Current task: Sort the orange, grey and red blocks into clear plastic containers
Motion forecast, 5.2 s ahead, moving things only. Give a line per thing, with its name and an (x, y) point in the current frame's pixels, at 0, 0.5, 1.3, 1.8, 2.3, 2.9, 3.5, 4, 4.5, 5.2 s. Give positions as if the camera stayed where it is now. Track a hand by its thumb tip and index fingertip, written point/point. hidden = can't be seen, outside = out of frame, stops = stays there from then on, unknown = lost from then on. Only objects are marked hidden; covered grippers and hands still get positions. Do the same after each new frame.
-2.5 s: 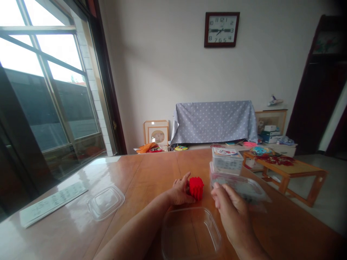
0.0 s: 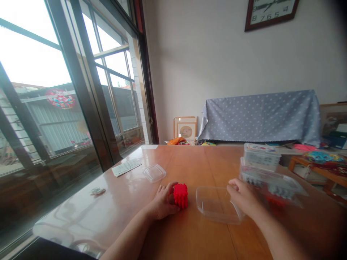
clear plastic container: (219, 204) (214, 204) stops
stack of red blocks: hidden (180, 196) (180, 196) (198, 196) stops
red toothed block: hidden hidden hidden hidden (183, 189) (185, 185) (204, 198) (206, 204) (204, 204) (202, 204)
right hand: (231, 187)/(230, 187) (228, 189)/(224, 187) (225, 182)/(225, 188) (224, 180)/(221, 185) (223, 180)/(226, 189) (221, 183)/(222, 189) (223, 179)/(224, 186) (224, 176)/(225, 186) (225, 176)/(223, 183) (225, 177)/(225, 186)

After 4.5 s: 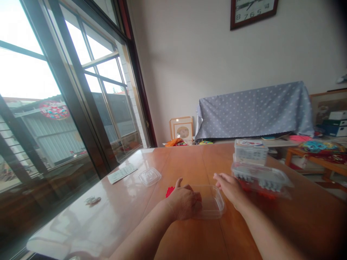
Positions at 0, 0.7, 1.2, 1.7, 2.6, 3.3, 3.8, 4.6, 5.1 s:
red toothed block: hidden (173, 192) (176, 189) (209, 197) (208, 203) (208, 203) hidden hidden hidden
red toothed block: hidden hidden hidden (173, 193) (173, 193) (183, 187) (209, 198) (210, 202) (211, 201)
left hand: (201, 204)/(201, 209) (168, 200)/(174, 185) (174, 196)/(178, 185) (211, 208)/(209, 195) (171, 192)/(175, 185) (183, 193)/(183, 186) (210, 209)/(209, 197) (203, 204)/(203, 209) (205, 204)/(203, 210)

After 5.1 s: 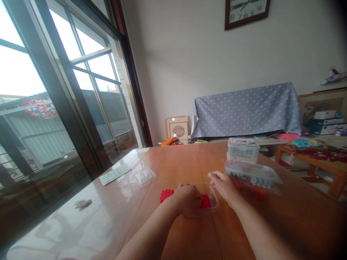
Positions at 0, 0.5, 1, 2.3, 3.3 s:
red toothed block: (167, 194) (167, 194) (167, 194) (188, 203) (185, 203)
left hand: (198, 203)/(197, 209) (193, 196)/(199, 195) (164, 202)/(170, 186) (185, 200)/(191, 196) (167, 196)/(172, 187)

